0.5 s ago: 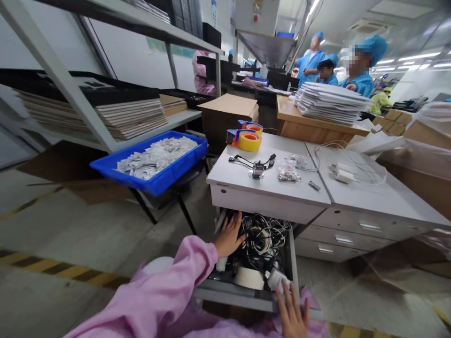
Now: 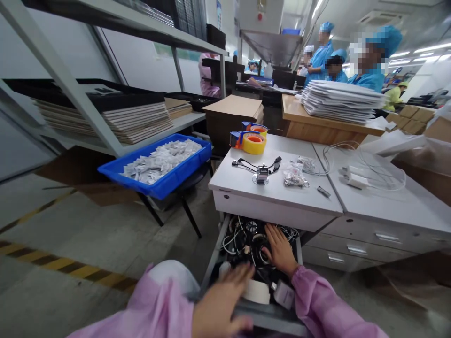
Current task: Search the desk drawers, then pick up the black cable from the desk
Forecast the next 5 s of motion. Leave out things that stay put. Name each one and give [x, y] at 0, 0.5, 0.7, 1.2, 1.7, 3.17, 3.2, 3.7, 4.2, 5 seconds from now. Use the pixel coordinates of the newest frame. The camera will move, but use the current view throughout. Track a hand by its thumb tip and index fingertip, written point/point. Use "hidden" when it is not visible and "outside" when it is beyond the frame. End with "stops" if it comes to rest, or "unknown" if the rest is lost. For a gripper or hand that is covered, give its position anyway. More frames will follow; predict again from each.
grey drawer full of cables: [252, 277] [253, 262] [258, 251] [256, 248] [261, 228] [261, 227] [261, 227] hidden hidden hidden
grey drawer with a lock: [268, 208] [268, 208] [268, 208] [268, 208] [268, 208] [265, 212] [264, 213] [267, 248] [230, 246] [230, 246]
printed paper sheets: hidden hidden hidden hidden hidden hidden hidden [272, 229] [272, 229] [283, 244]
tangled bundle of cables: [252, 242] [265, 233] [265, 233] [265, 233] hidden hidden hidden hidden hidden hidden
left hand: [248, 312]/[255, 264] [251, 302]/[253, 281] [256, 273]/[256, 253] [257, 264]/[259, 247] [256, 225]/[242, 207] [226, 209]/[219, 204] [225, 209]/[219, 205] [188, 279]/[197, 262] [155, 290]/[179, 271] [239, 233]/[243, 226]
right hand: [263, 245]/[265, 226] [278, 266]/[275, 246] [286, 279]/[289, 260] [281, 268]/[288, 259] [274, 232]/[295, 225] [316, 231]/[323, 229] [317, 231]/[324, 230] [337, 309]/[344, 301] [383, 322]/[356, 317] [282, 241]/[285, 237]

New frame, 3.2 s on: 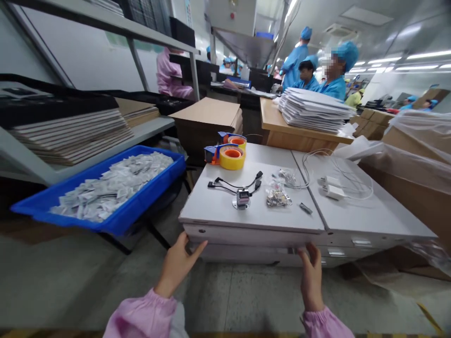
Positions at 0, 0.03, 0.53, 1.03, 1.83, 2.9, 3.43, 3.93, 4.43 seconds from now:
grey drawer with a lock: [250, 237] [249, 238] [257, 292] [246, 310] stops
printed paper sheets: hidden hidden [258, 263] [258, 263] [271, 281] [252, 306] [254, 313] [259, 319] [263, 317]
left hand: [206, 240]/[197, 232] [204, 241]/[196, 234] outside/[171, 319] outside [223, 266]/[226, 255] [207, 326]/[203, 315] [219, 287]/[231, 270] unknown
right hand: [302, 248]/[308, 242] [303, 249]/[309, 243] [328, 337]/[333, 322] outside [270, 278]/[273, 266] [234, 262]/[229, 257] [259, 266]/[240, 264] [261, 263]/[243, 261] [265, 267]/[245, 262]

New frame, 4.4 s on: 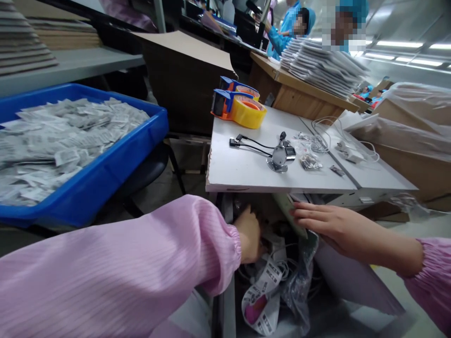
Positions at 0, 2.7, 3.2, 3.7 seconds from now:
printed paper sheets: [352, 277] [320, 239] [329, 221] [321, 181]
crumpled clear plastic bag: [300, 277] [328, 291] [312, 233] [306, 210]
left hand: [267, 249]/[267, 225] [312, 273]/[317, 266] [331, 227]/[312, 221] [316, 254]/[306, 230]
right hand: [322, 228]/[294, 228] [389, 301]/[364, 284] [319, 250]/[304, 233] [327, 209]/[317, 209]

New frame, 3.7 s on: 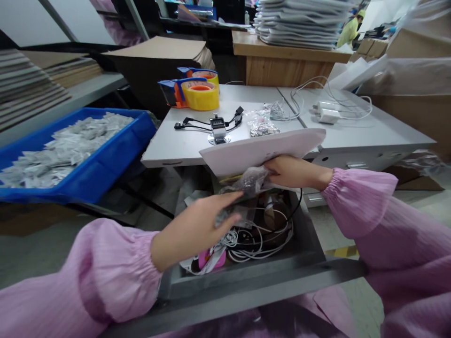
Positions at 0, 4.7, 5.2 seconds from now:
printed paper sheets: [262, 150] hidden [261, 201]
left hand: [238, 216]/[243, 198] [219, 191]/[221, 190] [219, 235]/[233, 219]

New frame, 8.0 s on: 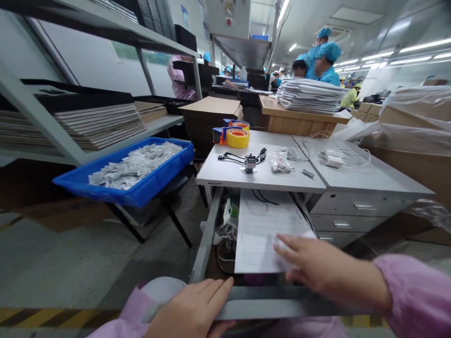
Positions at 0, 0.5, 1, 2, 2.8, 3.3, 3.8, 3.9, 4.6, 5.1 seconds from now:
grey drawer full of cables: hidden hidden hidden hidden [248, 239] [257, 237] [255, 230] [253, 224] hidden hidden
grey drawer with a lock: [261, 263] [263, 255] [265, 257] [261, 241] [259, 207] [259, 200] [258, 200] [258, 200] [258, 200] hidden
black cable with connectors: [237, 159] [237, 159] [237, 159] [237, 159] [237, 159] [237, 159] [237, 159] [237, 159] [247, 158] [247, 146]
right hand: [290, 261]/[272, 240] [294, 315]/[280, 284] [295, 313]/[282, 278] [287, 278]/[283, 258] [284, 206]/[310, 187] [296, 203]/[332, 193] [290, 225]/[324, 217] [291, 220]/[326, 213] [302, 153]/[303, 162] [288, 150]/[291, 158]

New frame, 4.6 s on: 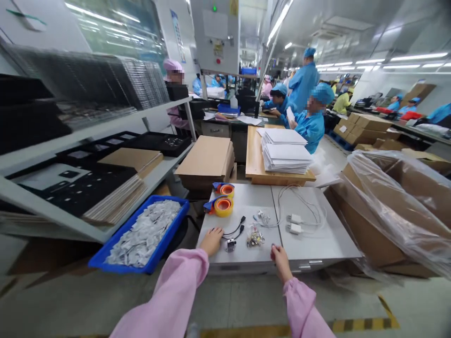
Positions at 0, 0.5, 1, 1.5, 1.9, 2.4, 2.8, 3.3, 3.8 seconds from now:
black cable with connectors: [233, 233] [232, 221] [226, 204] [230, 194] [223, 199] [224, 229] [227, 200] [232, 192] [239, 193]
small metal USB stick: hidden hidden hidden [268, 207] [242, 221] [249, 214] [256, 208] [256, 184] [262, 189]
left hand: [220, 243]/[224, 235] [228, 225]/[227, 225] [230, 194]/[233, 196] [234, 180]/[236, 195] [230, 180]/[238, 182] [220, 212]/[228, 208] [236, 178]/[240, 188] [245, 177]/[245, 194] [251, 177]/[247, 196]
right hand: [270, 242]/[270, 249] [263, 228]/[265, 235] [265, 224]/[266, 232] [265, 200]/[264, 214] [244, 205]/[241, 214] [233, 203]/[231, 220] [250, 196]/[247, 208] [258, 165]/[258, 182] [262, 179]/[260, 182]

